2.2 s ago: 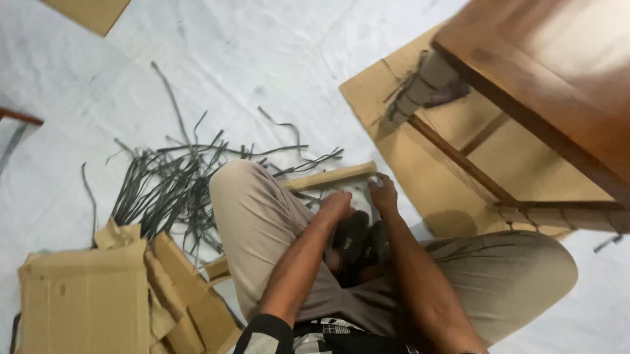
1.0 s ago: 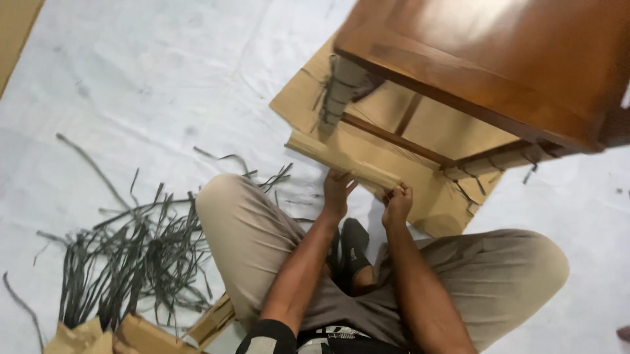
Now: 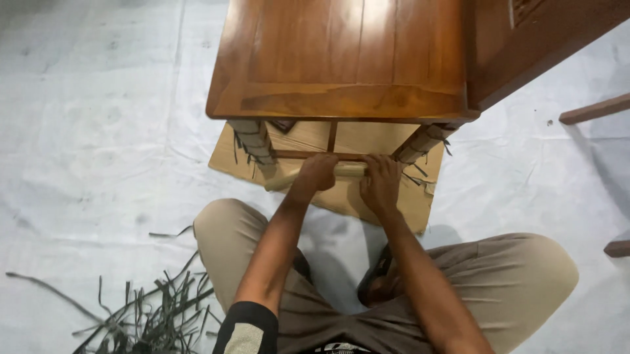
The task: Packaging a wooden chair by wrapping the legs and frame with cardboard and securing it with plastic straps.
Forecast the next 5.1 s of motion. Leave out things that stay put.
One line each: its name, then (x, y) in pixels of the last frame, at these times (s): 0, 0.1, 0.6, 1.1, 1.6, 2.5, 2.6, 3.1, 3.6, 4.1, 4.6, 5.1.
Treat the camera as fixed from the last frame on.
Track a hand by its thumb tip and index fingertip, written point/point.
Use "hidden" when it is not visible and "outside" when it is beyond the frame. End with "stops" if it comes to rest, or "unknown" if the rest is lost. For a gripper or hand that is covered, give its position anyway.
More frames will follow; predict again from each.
black plastic strap: (218, 231) (218, 231) (218, 231) (218, 231) (218, 231) (218, 231) (218, 231) (218, 231) (218, 231) (218, 241) (255, 213) (268, 205)
left hand: (330, 175)/(333, 164) (329, 173)/(330, 160) (308, 172)/(319, 143) (300, 166)/(311, 151) (303, 171)/(319, 148) (315, 173)/(321, 154) (313, 178)/(320, 164) (283, 223)/(279, 211) (245, 246)/(237, 239) (244, 234)/(240, 223) (250, 198)/(245, 187) (258, 187)/(252, 183)
right hand: (365, 178)/(362, 156) (365, 176)/(358, 156) (373, 167)/(363, 157) (372, 171)/(367, 147) (363, 171)/(368, 148) (345, 186)/(342, 167) (340, 192)/(335, 177) (310, 224)/(309, 217) (279, 237)/(277, 231) (290, 237)/(289, 234) (267, 204)/(259, 203) (285, 209)/(284, 211)

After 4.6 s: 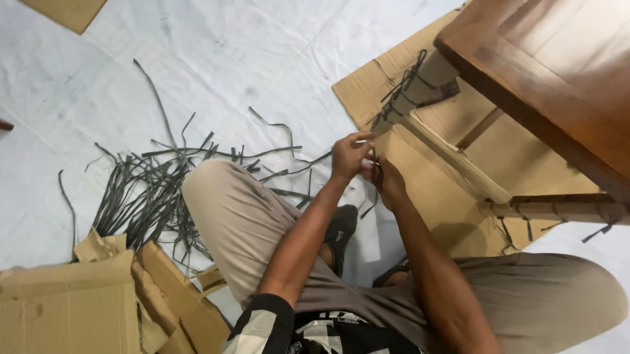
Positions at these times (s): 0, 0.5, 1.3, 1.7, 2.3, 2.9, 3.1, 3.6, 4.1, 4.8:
folded cardboard strip: (455, 158) (455, 158) (455, 158) (455, 158) (433, 162) (428, 170) (432, 170) (430, 164) (435, 162) (437, 163)
black plastic strap: (373, 159) (382, 160) (424, 182) (447, 193) (449, 209) (438, 217) (443, 219) (462, 204) stops
left hand: (371, 144)/(371, 133) (379, 140)/(371, 133) (431, 165)/(426, 163) (470, 168)/(465, 164) (463, 189)/(482, 177) (471, 198)/(463, 193) (487, 193)/(471, 194) (492, 184)/(478, 183) (500, 191)/(489, 191) (496, 190)/(498, 192)
right hand: (380, 159)/(369, 155) (394, 173)/(389, 175) (440, 192)/(436, 196) (456, 208)/(455, 214) (467, 213)/(462, 213) (493, 199)/(483, 206) (499, 198)/(488, 202) (482, 206)/(472, 206) (489, 211)/(486, 209) (480, 208)/(468, 212)

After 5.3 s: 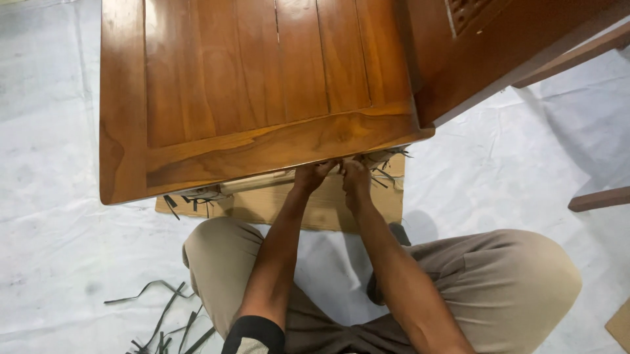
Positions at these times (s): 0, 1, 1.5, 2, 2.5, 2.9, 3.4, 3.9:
left hand: (331, 158)/(341, 160) (347, 166)/(338, 164) (347, 178)/(344, 170) (340, 173)/(339, 174) (343, 171)/(339, 174) (346, 173)/(343, 170) (349, 173)/(346, 170) (332, 161)/(345, 156)
right hand: (343, 165)/(343, 170) (348, 187)/(345, 177) (342, 179)/(339, 178) (349, 176)/(351, 173) (343, 178)/(343, 180) (352, 172)/(350, 177) (354, 170)/(350, 173) (356, 171)/(356, 177)

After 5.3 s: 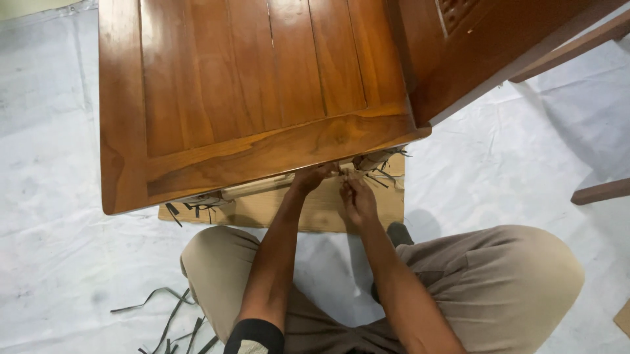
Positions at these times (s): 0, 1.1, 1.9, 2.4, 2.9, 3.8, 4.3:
right hand: (348, 176)/(351, 179) (345, 171)/(352, 174) (345, 176)/(345, 174) (343, 174)/(344, 171) (342, 176)/(342, 175) (341, 183)/(342, 181) (339, 187)/(341, 187)

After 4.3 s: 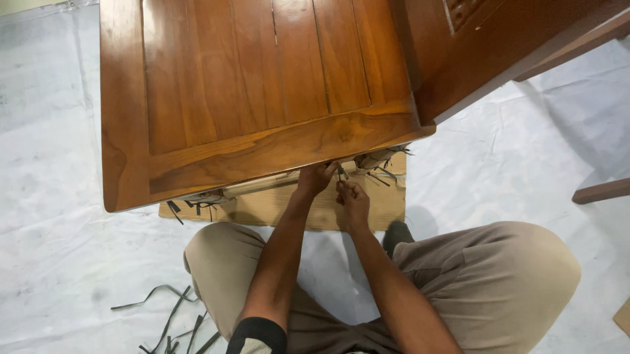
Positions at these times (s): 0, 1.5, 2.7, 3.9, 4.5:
folded cardboard strip: (289, 180) (285, 179) (280, 190) stops
black plastic strap: (341, 172) (336, 174) (331, 185) stops
black plastic strap: (159, 287) (159, 287) (159, 287) (269, 249) (269, 235)
left hand: (340, 163)/(330, 165) (340, 175)/(336, 162) (267, 244)/(257, 235) (273, 223)/(267, 217) (254, 214)/(251, 210)
right hand: (340, 184)/(342, 185) (335, 221)/(334, 219) (296, 243)/(296, 241) (277, 235)/(274, 230) (294, 225)/(296, 232)

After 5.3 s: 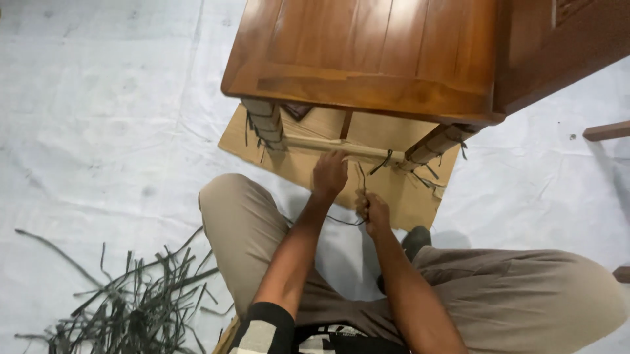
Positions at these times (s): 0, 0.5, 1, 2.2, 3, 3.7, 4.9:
black plastic strap: (363, 189) (361, 190) (355, 184) (360, 176) (363, 160) (363, 167) (360, 166)
left hand: (343, 163)/(347, 155) (356, 160)/(355, 156) (358, 163)/(357, 148) (358, 159)/(359, 157) (358, 163)/(358, 161) (363, 160)/(365, 156) (364, 155)/(362, 153)
right hand: (367, 191)/(363, 192) (364, 176)/(360, 174) (358, 178)/(362, 177) (362, 168)/(359, 175) (381, 140)/(368, 151) (369, 176)/(367, 175) (359, 175)/(360, 177)

